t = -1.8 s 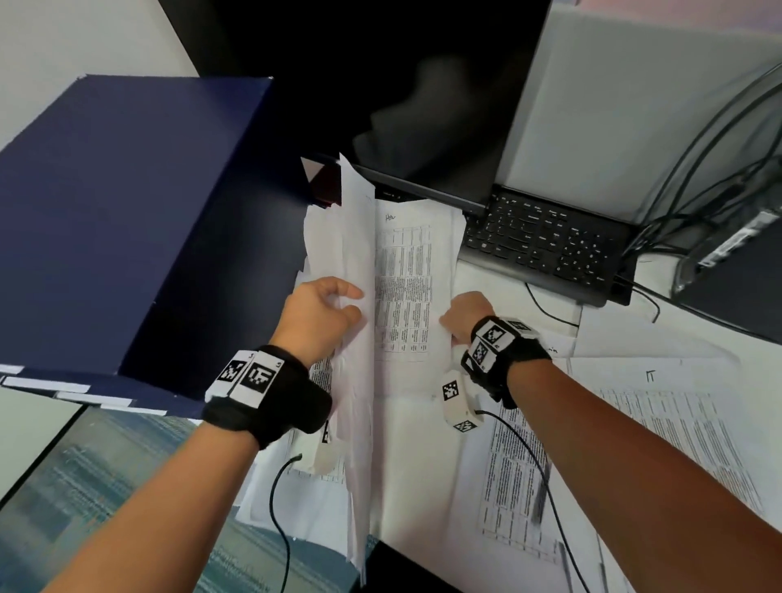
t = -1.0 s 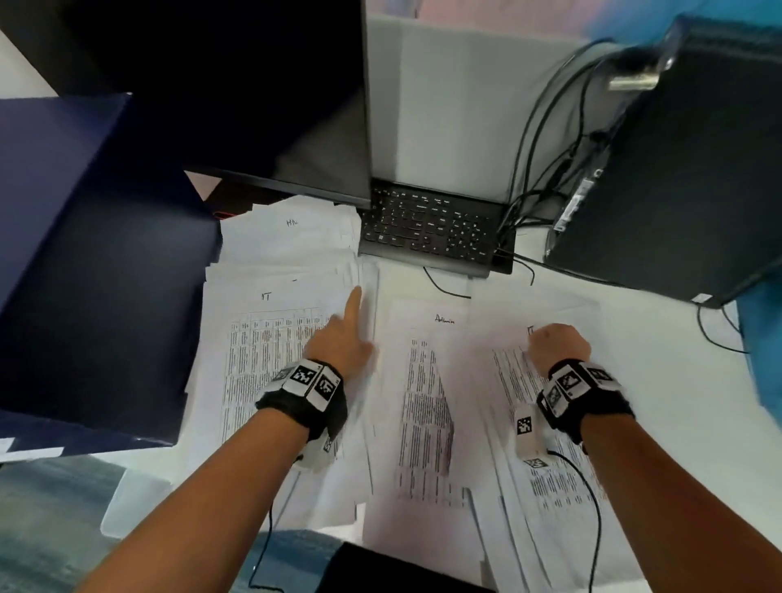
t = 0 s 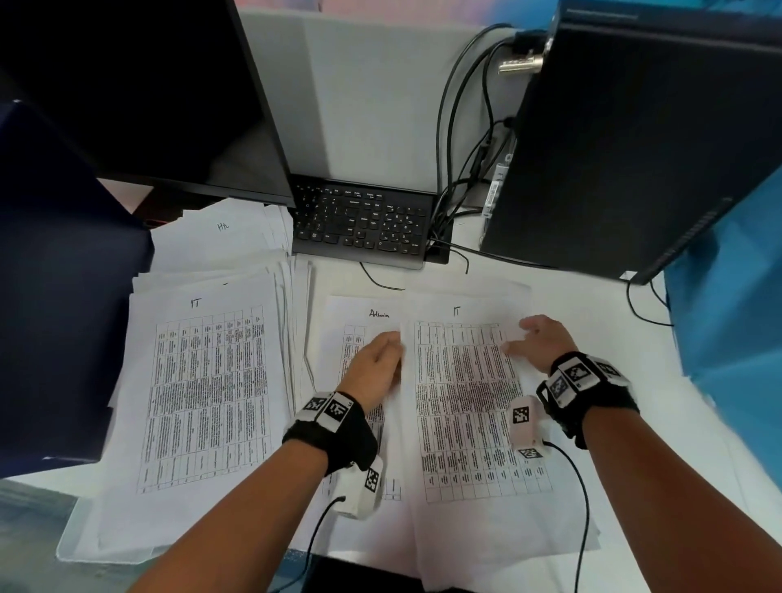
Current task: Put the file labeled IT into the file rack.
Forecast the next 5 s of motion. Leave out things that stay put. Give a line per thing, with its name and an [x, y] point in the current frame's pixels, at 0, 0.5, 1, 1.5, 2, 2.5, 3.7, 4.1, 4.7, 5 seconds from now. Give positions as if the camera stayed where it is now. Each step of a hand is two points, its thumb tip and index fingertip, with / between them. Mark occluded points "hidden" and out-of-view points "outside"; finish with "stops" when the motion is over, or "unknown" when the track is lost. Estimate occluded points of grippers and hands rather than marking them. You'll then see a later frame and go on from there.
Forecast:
few printed sheets labeled IT: [474, 410] [462, 411] [404, 402] [409, 396] [402, 409] [356, 355] [221, 390] hidden hidden hidden
blank white sheet of paper: hidden hidden hidden hidden hidden [488, 339] [488, 339] [462, 370] [450, 369] [409, 335]
left hand: [406, 344]/[416, 345] [397, 369]/[386, 371] [340, 359]/[330, 359] [319, 341]/[314, 355] [310, 329]/[310, 341] [284, 323]/[288, 312] [181, 389]/[179, 365] [352, 352]/[357, 354] [384, 384]/[363, 388] [354, 358]/[348, 349]
right hand: [500, 348]/[522, 326] [500, 335]/[507, 335] [463, 318]/[463, 312] [479, 318]/[477, 319] [451, 323]/[449, 316] [410, 307]/[403, 302] [337, 328]/[339, 327] [439, 347]/[479, 333] [472, 324]/[529, 321] [451, 304]/[464, 317]

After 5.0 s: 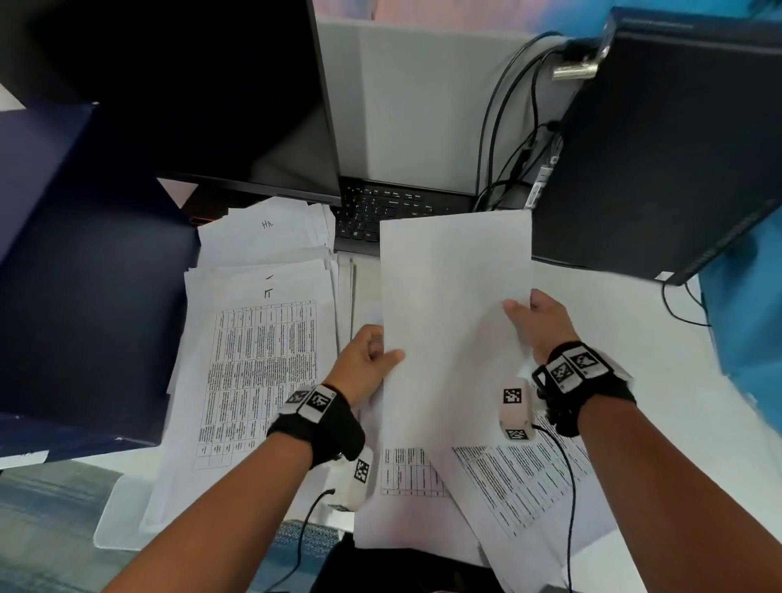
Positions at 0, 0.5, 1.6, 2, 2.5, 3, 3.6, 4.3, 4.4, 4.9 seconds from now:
thick stack of printed papers labeled IT: [259, 379] [259, 379] [252, 379] [259, 375] [207, 378] [269, 387] [254, 381] stops
blank white sheet of paper: [455, 330] [423, 347] [427, 361] [423, 334] [301, 353] [320, 352] hidden hidden hidden hidden
printed sheets labeled Admin: [483, 483] [483, 483] [483, 483] [483, 483] [483, 483] [483, 483] [461, 426] [495, 438] [500, 439] [485, 444]
left hand: [403, 351]/[397, 342] [353, 343]/[308, 327] [341, 341]/[313, 326] [258, 328]/[251, 346] [176, 320]/[173, 341] [281, 334]/[275, 351] [384, 361]/[370, 338] [416, 340]/[403, 323] [420, 345]/[423, 332] [379, 312]/[368, 294]
right hand: [499, 300]/[508, 313] [470, 322]/[466, 317] [466, 331]/[479, 329] [459, 322]/[455, 315] [351, 310]/[349, 303] [388, 308]/[381, 310] [488, 355]/[509, 332] [530, 353]/[538, 354] [532, 357]/[542, 352] [511, 362]/[508, 359]

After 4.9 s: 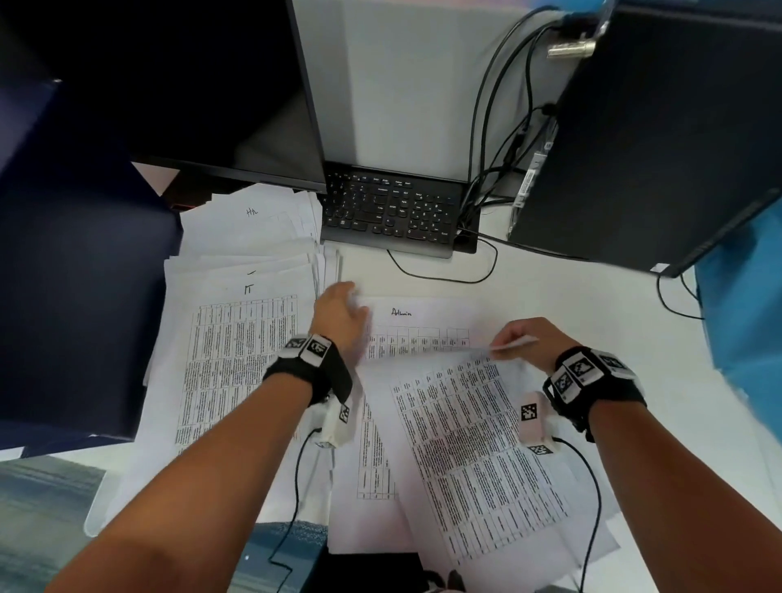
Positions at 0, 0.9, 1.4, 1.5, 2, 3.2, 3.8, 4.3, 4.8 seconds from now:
printed sheets labeled Admin: [467, 443] [464, 438] [441, 403] [424, 381] [381, 200] [370, 319] [391, 341] [400, 341] [403, 334]
left hand: [364, 304]/[354, 285] [375, 317]/[368, 291] [353, 274]/[373, 281] [336, 266]/[367, 276] [309, 185]/[310, 170] [294, 291]/[296, 295] [298, 328]/[270, 316] [311, 322]/[283, 320] [283, 316]/[270, 312]
right hand: [499, 356]/[496, 353] [498, 352]/[492, 345] [488, 315]/[492, 306] [485, 302]/[487, 288] [485, 182]/[491, 160] [438, 290]/[436, 288] [451, 322]/[455, 323] [460, 322]/[463, 323] [462, 322]/[464, 325]

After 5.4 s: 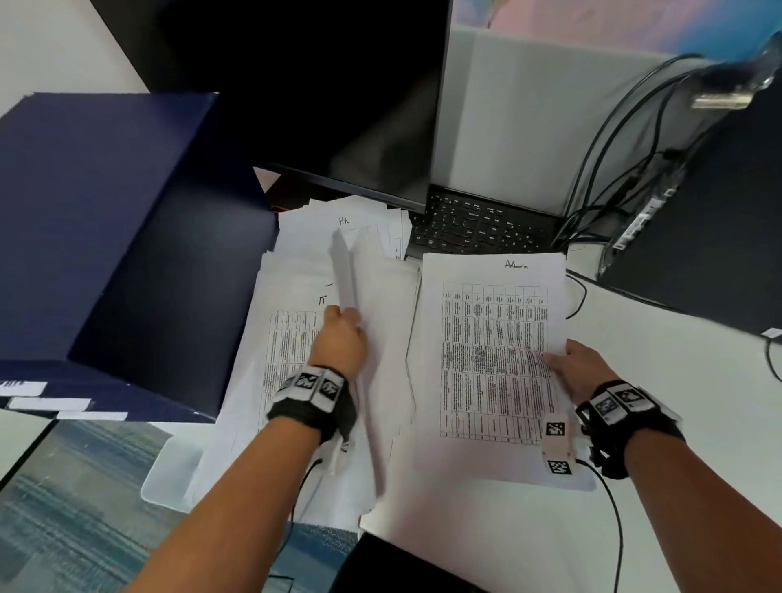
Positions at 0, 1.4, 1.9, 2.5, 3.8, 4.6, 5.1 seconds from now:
thick stack of printed papers labeled IT: [315, 381] [295, 377] [279, 378] [271, 380] [340, 387] [358, 397] [363, 393]
printed sheets labeled Admin: [494, 363] [490, 351] [426, 337] [403, 319] hidden hidden hidden
left hand: [349, 328]/[352, 314] [277, 331]/[277, 338] [264, 328]/[266, 336] [258, 324]/[266, 329] [321, 356]/[282, 328] [301, 338]/[313, 324] [282, 282]/[291, 292]
right hand: [547, 353]/[545, 356] [540, 350]/[534, 348] [471, 318]/[467, 314] [444, 299]/[441, 294] [393, 311]/[403, 310] [405, 331]/[411, 314] [435, 339]/[419, 331]

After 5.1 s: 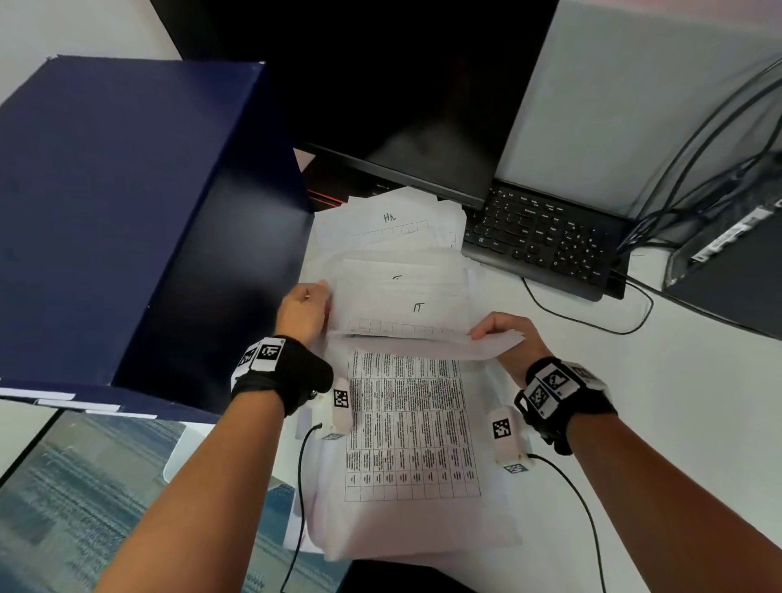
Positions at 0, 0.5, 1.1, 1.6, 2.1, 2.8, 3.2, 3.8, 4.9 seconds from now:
thick stack of printed papers labeled IT: [409, 406] [410, 407] [418, 402] [415, 402] [422, 413] [437, 363] [661, 212] [748, 322] outside
left hand: [325, 281]/[334, 292] [337, 286]/[358, 325] [347, 300]/[344, 280] [360, 282]/[354, 269] [349, 352]/[366, 342] [372, 311]/[382, 290] [512, 220]/[517, 189] [618, 253]/[633, 218] [691, 167]/[711, 158]
right hand: [485, 349]/[472, 341] [461, 337]/[474, 316] [478, 344]/[474, 335] [477, 347]/[474, 339] [487, 342]/[479, 332] [496, 338]/[492, 329] [709, 273]/[739, 243] outside outside

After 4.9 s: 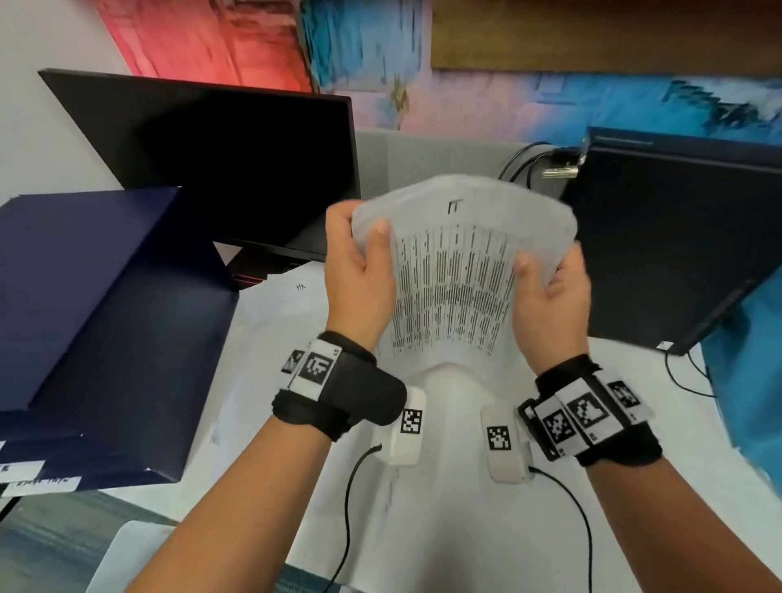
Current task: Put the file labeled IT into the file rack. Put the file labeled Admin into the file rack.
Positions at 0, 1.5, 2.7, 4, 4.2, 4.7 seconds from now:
thick stack of printed papers labeled IT: [455, 284] [466, 303] [112, 501] outside outside outside
left hand: [382, 220]/[376, 214] [409, 277]/[404, 262] outside outside outside outside
right hand: [523, 252]/[531, 233] [528, 304]/[536, 285] [196, 422]/[173, 401] outside outside outside

